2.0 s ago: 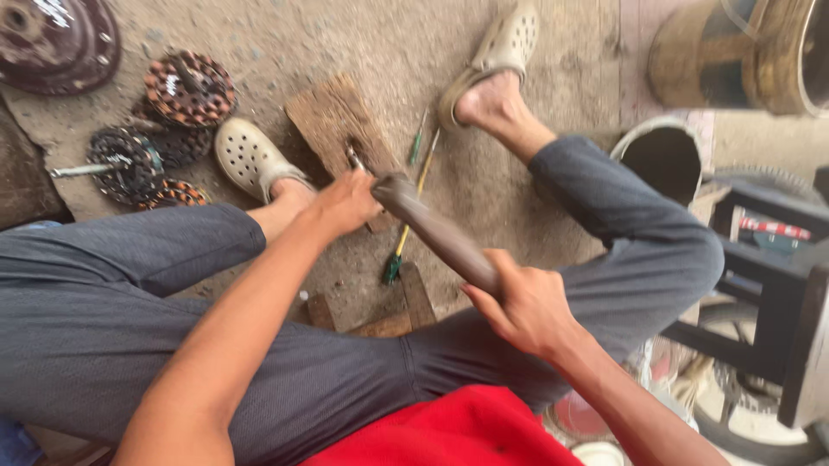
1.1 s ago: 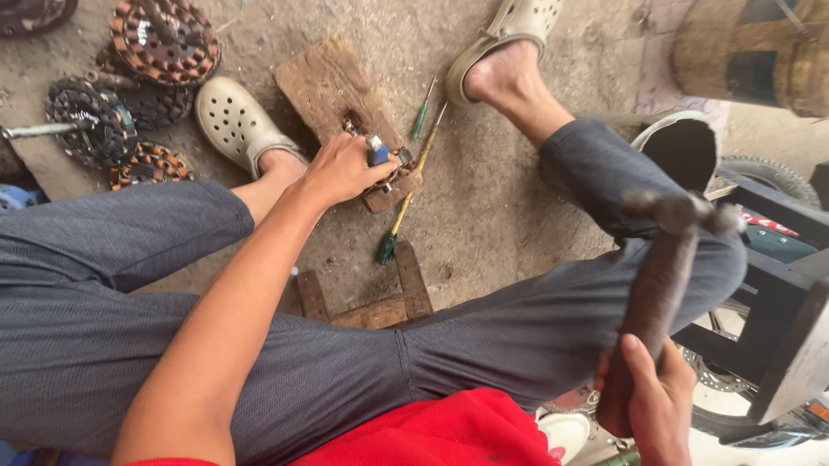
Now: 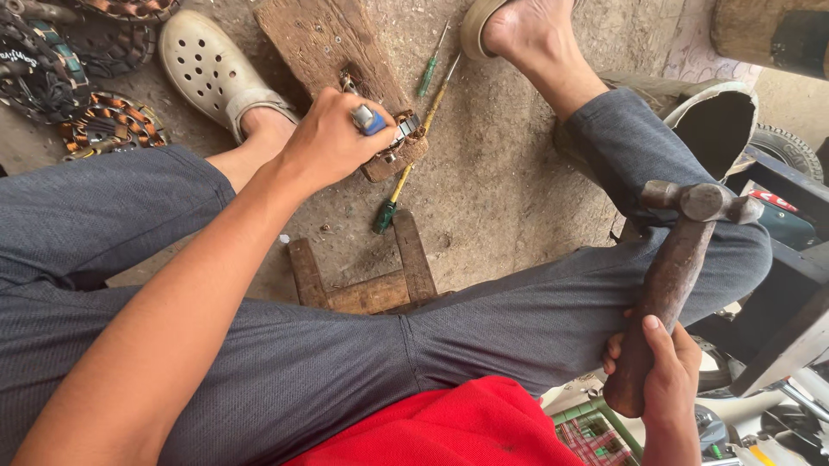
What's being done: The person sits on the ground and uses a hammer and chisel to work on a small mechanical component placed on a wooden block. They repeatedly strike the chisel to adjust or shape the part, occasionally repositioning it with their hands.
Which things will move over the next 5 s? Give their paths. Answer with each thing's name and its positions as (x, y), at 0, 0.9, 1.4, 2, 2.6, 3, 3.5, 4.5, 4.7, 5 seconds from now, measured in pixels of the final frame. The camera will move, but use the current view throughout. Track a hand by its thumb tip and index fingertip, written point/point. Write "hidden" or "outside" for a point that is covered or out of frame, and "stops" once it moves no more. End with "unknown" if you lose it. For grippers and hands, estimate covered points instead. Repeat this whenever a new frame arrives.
ball-peen hammer with wooden handle: (671, 278) (666, 273) (647, 260) (491, 232) (460, 227) (655, 264) (658, 293) (672, 266) (677, 267) (635, 253)
blue-handled chisel: (372, 123) (369, 142) hidden hidden hidden (384, 118) (367, 110) (375, 134) (392, 131) (388, 138)
left hand: (396, 135)/(390, 129) (393, 141)/(390, 139) (404, 147)/(405, 112) (393, 169)/(400, 130) (393, 166)/(398, 139) (402, 135)/(383, 136) (394, 131)/(364, 118) (393, 147)/(395, 133) (400, 147)/(393, 140) (397, 146)/(415, 130)
right hand: (651, 320)/(631, 318) (647, 314)/(625, 314) (622, 313)/(620, 314) (518, 303)/(539, 266) (488, 288)/(513, 270) (628, 324)/(627, 317) (636, 328)/(623, 326) (650, 305)/(642, 312) (650, 305)/(641, 313) (614, 306)/(621, 300)

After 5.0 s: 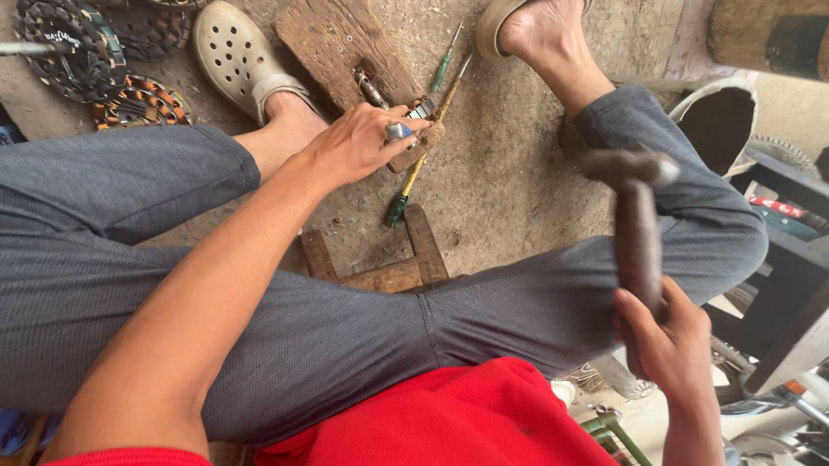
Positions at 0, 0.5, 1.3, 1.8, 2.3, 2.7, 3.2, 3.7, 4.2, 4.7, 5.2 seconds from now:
ball-peen hammer with wooden handle: (637, 241) (478, 193) (462, 212) (645, 272) (660, 277) (661, 276) (672, 266) (675, 264) (668, 272) (660, 268) (634, 258)
blue-handled chisel: (400, 132) hidden hidden hidden hidden (393, 132) (396, 97) hidden hidden hidden hidden
motor stator with shaft: (416, 114) (416, 114) (416, 114) (415, 116) (414, 119) (408, 122) (408, 122) (408, 122) (421, 123) (436, 124) (453, 126)
left hand: (410, 140)/(426, 125) (399, 148)/(386, 153) (400, 166)/(393, 145) (441, 140)/(424, 105) (402, 144)/(384, 116) (389, 147)/(374, 120) (390, 106)/(361, 101) (382, 132)/(378, 131) (394, 126)/(396, 120) (389, 123)/(392, 115) (409, 111)/(413, 95)
right hand: (619, 292)/(625, 288) (517, 260)/(535, 218) (495, 264)/(520, 243) (622, 316)/(621, 316) (641, 317)/(630, 324) (642, 317)/(630, 320) (653, 310)/(642, 317) (653, 307)/(641, 312) (647, 311)/(634, 316) (641, 307)/(627, 308) (619, 299)/(620, 298)

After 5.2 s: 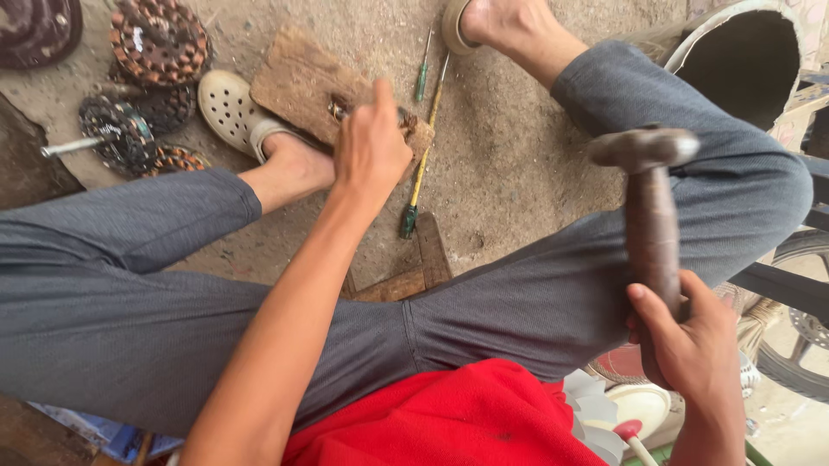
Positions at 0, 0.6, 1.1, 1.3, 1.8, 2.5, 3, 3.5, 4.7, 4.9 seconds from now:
ball-peen hammer with wooden handle: (650, 233) (460, 154) (481, 175) (458, 164) (579, 202) (695, 239) (689, 235) (480, 214) (449, 214) (405, 212)
blue-handled chisel: hidden hidden hidden hidden (367, 118) (355, 124) (348, 106) (336, 130) (327, 139) (325, 134)
motor stator with shaft: (400, 129) (383, 136) (383, 136) (383, 136) (383, 136) (383, 136) (383, 136) (376, 135) (377, 140) (374, 142)
left hand: (385, 124)/(386, 109) (400, 147)/(391, 145) (401, 146)/(388, 145) (403, 144)/(388, 142) (378, 131)/(361, 135) (367, 116)/(364, 118) (359, 113)/(357, 105) (358, 141)/(344, 133) (362, 152)/(344, 138) (362, 152)/(337, 130)
right hand: (635, 283)/(644, 282) (490, 208)/(513, 197) (487, 237)/(506, 210) (487, 233)/(508, 219) (571, 269)/(567, 261) (680, 282)/(652, 280) (676, 277)/(649, 276) (499, 198)/(460, 210) (441, 225)/(414, 239) (417, 221)/(396, 235)

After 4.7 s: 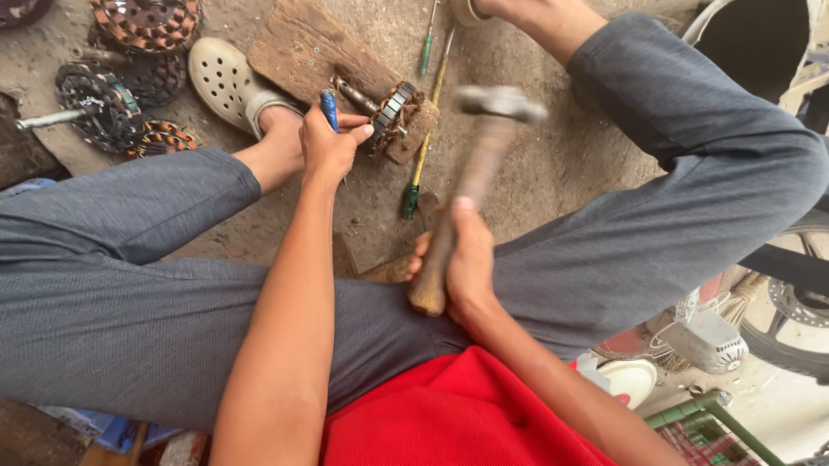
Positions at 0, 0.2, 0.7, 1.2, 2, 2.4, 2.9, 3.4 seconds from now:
ball-peen hammer with wooden handle: (466, 192) (424, 189) (652, 203) (611, 192) (573, 154) (467, 61) (443, 73) (443, 73)
blue-handled chisel: (330, 114) (329, 108) (345, 103) (375, 113) (334, 102) (313, 96) (422, 126) (414, 138)
motor stator with shaft: (387, 115) (384, 117) (389, 110) (393, 110) (375, 111) (372, 122) (373, 104) (388, 117)
wooden block: (324, 67) (324, 67) (324, 67) (324, 67) (332, 43) stops
left hand: (367, 128)/(348, 113) (367, 128)/(340, 104) (381, 138)/(348, 99) (375, 139)/(360, 102) (347, 134)/(332, 100) (325, 106)/(312, 90) (409, 141)/(413, 119) (356, 145)/(355, 107)
right hand: (457, 203)/(426, 218) (434, 198)/(409, 213) (642, 238)/(606, 235) (612, 214)/(582, 219) (571, 177)/(563, 190) (477, 109)/(502, 90) (424, 141)/(419, 116) (433, 151)/(428, 137)

